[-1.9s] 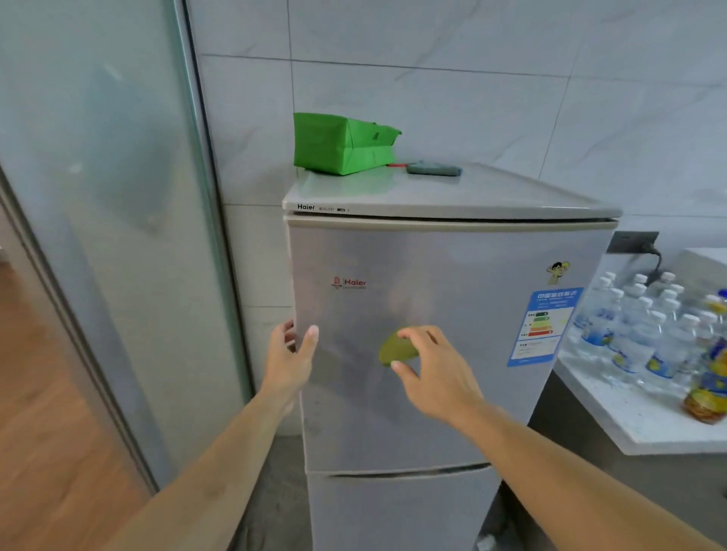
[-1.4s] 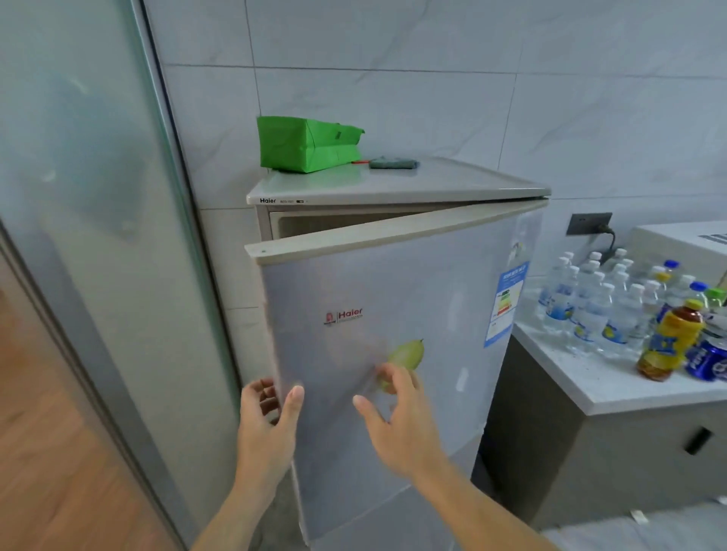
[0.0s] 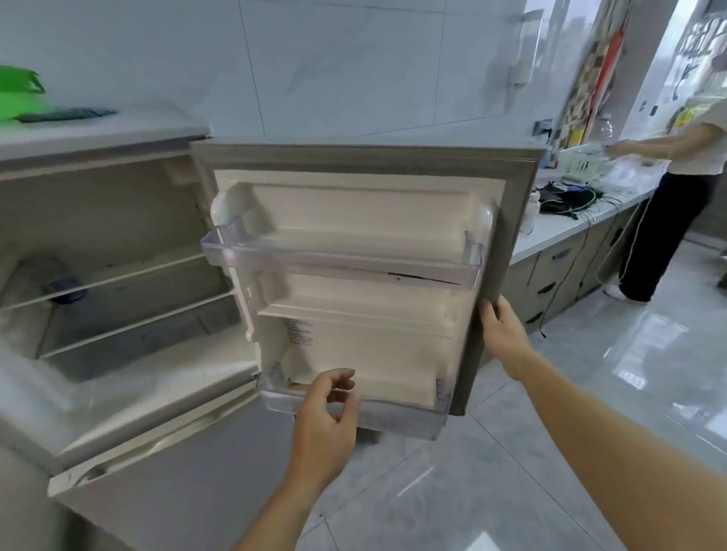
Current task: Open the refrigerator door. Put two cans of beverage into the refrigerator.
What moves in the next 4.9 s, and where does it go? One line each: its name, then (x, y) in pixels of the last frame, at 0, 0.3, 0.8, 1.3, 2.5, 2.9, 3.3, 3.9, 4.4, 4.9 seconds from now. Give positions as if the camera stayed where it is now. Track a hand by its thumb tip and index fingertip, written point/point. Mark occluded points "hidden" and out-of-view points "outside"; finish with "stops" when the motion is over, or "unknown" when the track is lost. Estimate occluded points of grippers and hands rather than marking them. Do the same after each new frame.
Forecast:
upper refrigerator door: (358, 284) (345, 265) (339, 252) (346, 250) (332, 267) stops
blue Pepsi can: (452, 257) (452, 257) (452, 257) (452, 257) (450, 258) (462, 265) (482, 306) (489, 521) (266, 549) (89, 461)
blue Pepsi can: hidden hidden (479, 247) (479, 247) (477, 242) (479, 246) (492, 274) (499, 432) (312, 438) (176, 376)
left hand: (356, 392)/(356, 377) (424, 343)/(426, 329) (470, 306)/(469, 296) (470, 277)/(471, 269) (470, 253)/(449, 248) (477, 258)/(459, 251) (499, 291)/(473, 297) (497, 504)/(482, 508) (298, 506)/(239, 533) (115, 441)/(63, 445)
right hand: (484, 298)/(476, 299) (470, 262)/(464, 262) (453, 241)/(447, 237) (443, 237)/(439, 238) (472, 250)/(470, 239) (472, 256)/(472, 244) (485, 285)/(479, 272) (478, 428)/(467, 433) (292, 445)/(281, 427) (160, 387)/(173, 357)

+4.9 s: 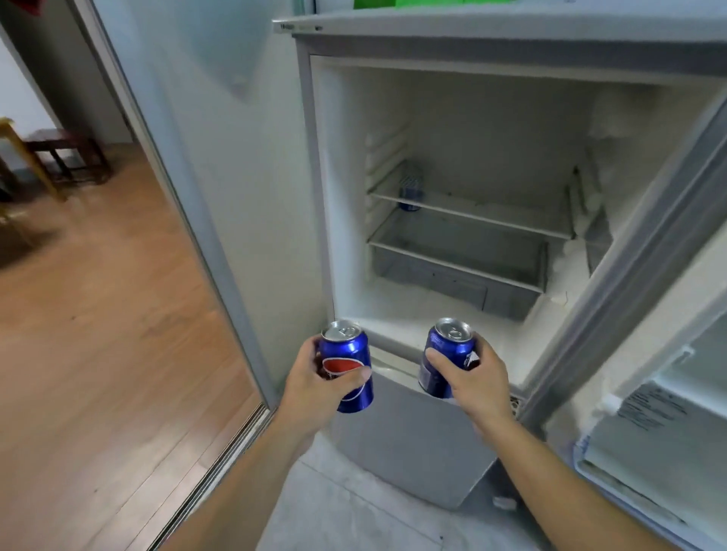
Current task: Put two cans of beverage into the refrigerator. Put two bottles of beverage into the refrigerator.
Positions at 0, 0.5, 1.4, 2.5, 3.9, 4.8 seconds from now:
blue Pepsi can: (345, 366) (341, 259) (363, 235) (392, 210) hidden hidden
blue Pepsi can: (446, 358) (410, 238) (391, 193) hidden hidden hidden
left hand: (369, 376)/(341, 340) (361, 271)/(344, 251) (383, 248)/(365, 233) (352, 244)/(354, 239) unknown
right hand: (426, 353)/(453, 329) (401, 235)/(418, 232) (401, 223)/(396, 218) (381, 227)/(401, 214) unknown

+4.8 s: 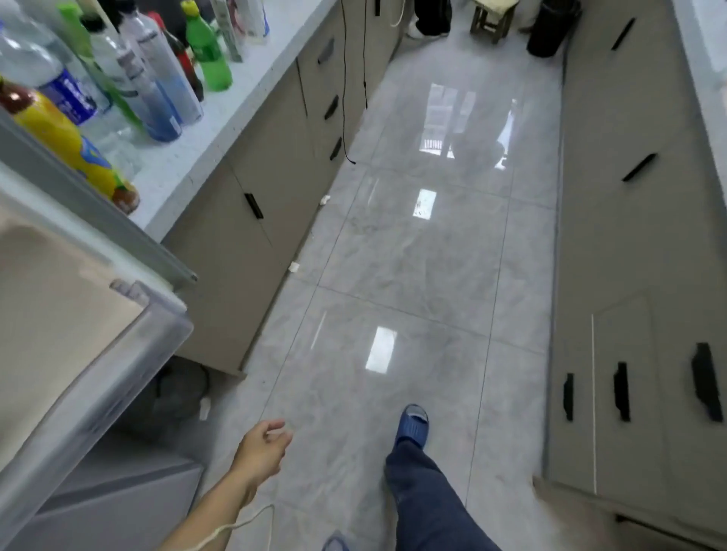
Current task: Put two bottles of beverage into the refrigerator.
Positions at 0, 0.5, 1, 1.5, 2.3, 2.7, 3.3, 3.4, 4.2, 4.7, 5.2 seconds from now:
black-capped bottle with dark blue and white label: (134, 82) (134, 82) (134, 82) (134, 82) (133, 71) (158, 122) (192, 149) (204, 155) (342, 370) outside outside
black-capped bottle with grapefruit label: (162, 66) (162, 66) (162, 66) (162, 66) (158, 59) (192, 60) (229, 99) (234, 102) (285, 315) outside outside

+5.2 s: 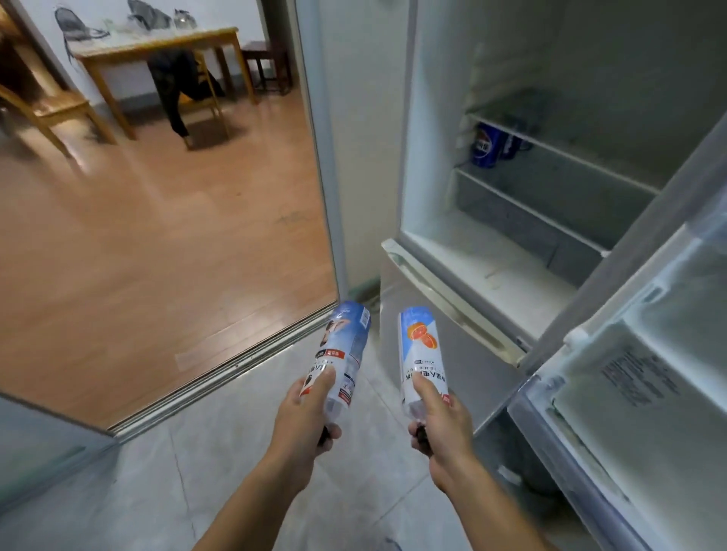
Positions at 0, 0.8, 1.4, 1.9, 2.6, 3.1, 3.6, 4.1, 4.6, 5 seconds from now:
black-capped bottle with dark blue and white label: (340, 361) (445, 205) (503, 165) (504, 160) (519, 149) (519, 149) (519, 149) hidden hidden hidden
black-capped bottle with grapefruit label: (423, 361) (502, 231) (531, 172) (526, 170) (546, 162) (546, 159) (546, 159) hidden hidden hidden
left hand: (325, 369)/(331, 377) (430, 189)/(428, 205) (497, 163)/(489, 159) (475, 188)/(488, 175) (494, 174)/(511, 154) (492, 180)/(512, 151) (462, 273)/(489, 259) (382, 422)/(410, 412) (379, 475)/(390, 469) outside
right hand: (415, 379)/(417, 385) (478, 227)/(480, 242) (509, 171)/(515, 178) (489, 192)/(524, 179) (527, 185)/(551, 169) (500, 185)/(524, 171) (470, 318)/(492, 318) outside outside outside

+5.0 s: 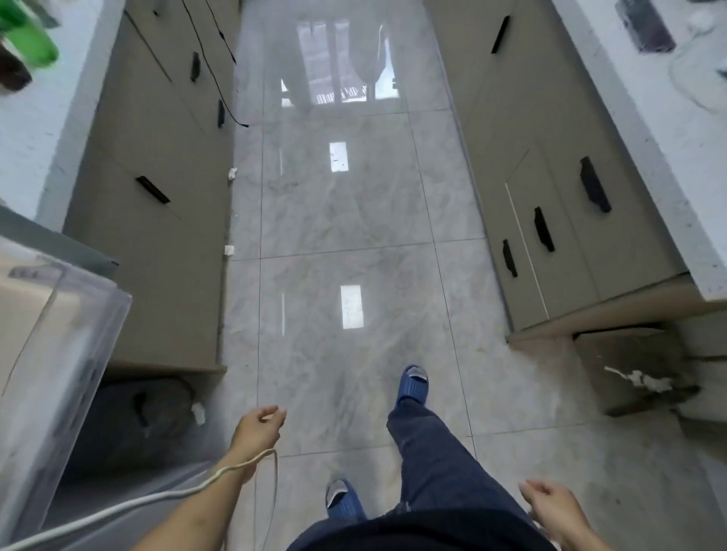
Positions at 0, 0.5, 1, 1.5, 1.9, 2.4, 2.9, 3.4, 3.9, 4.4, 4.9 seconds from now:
yellow lemon tea bottle: hidden outside outside outside outside outside outside (13, 196) (206, 230) (353, 342) (421, 526)
clear Pepsi bottle with blue cap: hidden hidden outside outside outside outside outside outside (144, 142) (263, 282) (312, 451)
left hand: (283, 412)/(278, 413) (292, 328)/(293, 332) (219, 228)/(224, 224) (134, 157)/(139, 164) outside outside outside outside (117, 167)/(119, 162) (339, 345)/(337, 337) outside
right hand: (522, 494)/(523, 500) (466, 236)/(466, 239) (378, 157)/(382, 161) (263, 119)/(262, 110) outside outside outside outside (66, 103)/(82, 106) (227, 282)/(236, 278) (281, 519)/(286, 534)

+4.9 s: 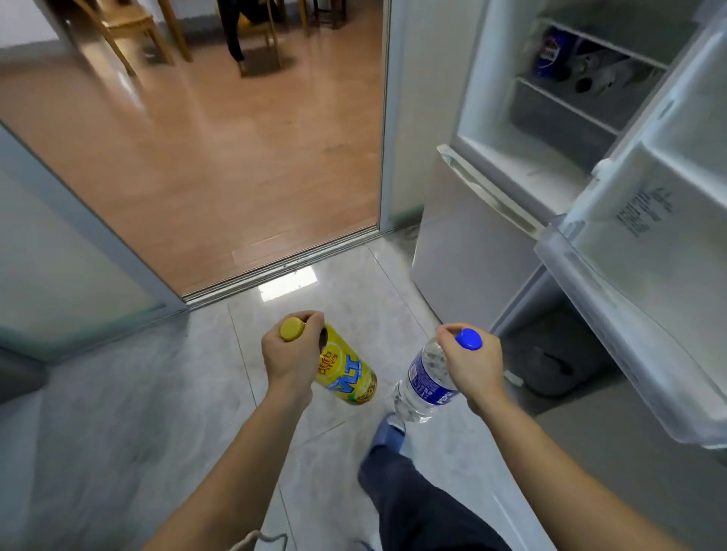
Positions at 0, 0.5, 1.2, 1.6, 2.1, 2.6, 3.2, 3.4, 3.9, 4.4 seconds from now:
yellow lemon tea bottle: (336, 365) (379, 199) (491, 85) (510, 91) (497, 98) (490, 128) (582, 78) (596, 81) (618, 72) (623, 68)
clear Pepsi bottle with blue cap: (433, 378) (438, 245) (534, 134) (551, 123) (550, 140) (519, 175) (611, 129) (623, 129) (643, 115) (657, 103)
left hand: (318, 313)/(320, 316) (378, 160)/(378, 159) (517, 37)/(521, 35) (536, 58)/(536, 57) (503, 82)/(506, 79) (489, 120)/(481, 137) (579, 73)/(570, 83) (590, 95)/(584, 81) (580, 107)/(615, 77) (568, 119)/(596, 81)
right hand: (440, 332)/(434, 326) (450, 200)/(446, 194) (560, 82)/(556, 77) (579, 59)/(569, 84) (566, 96)/(562, 113) (517, 142)/(504, 169) (587, 95)/(601, 123) (588, 103)/(638, 118) (608, 111)/(655, 99) (618, 109)/(662, 99)

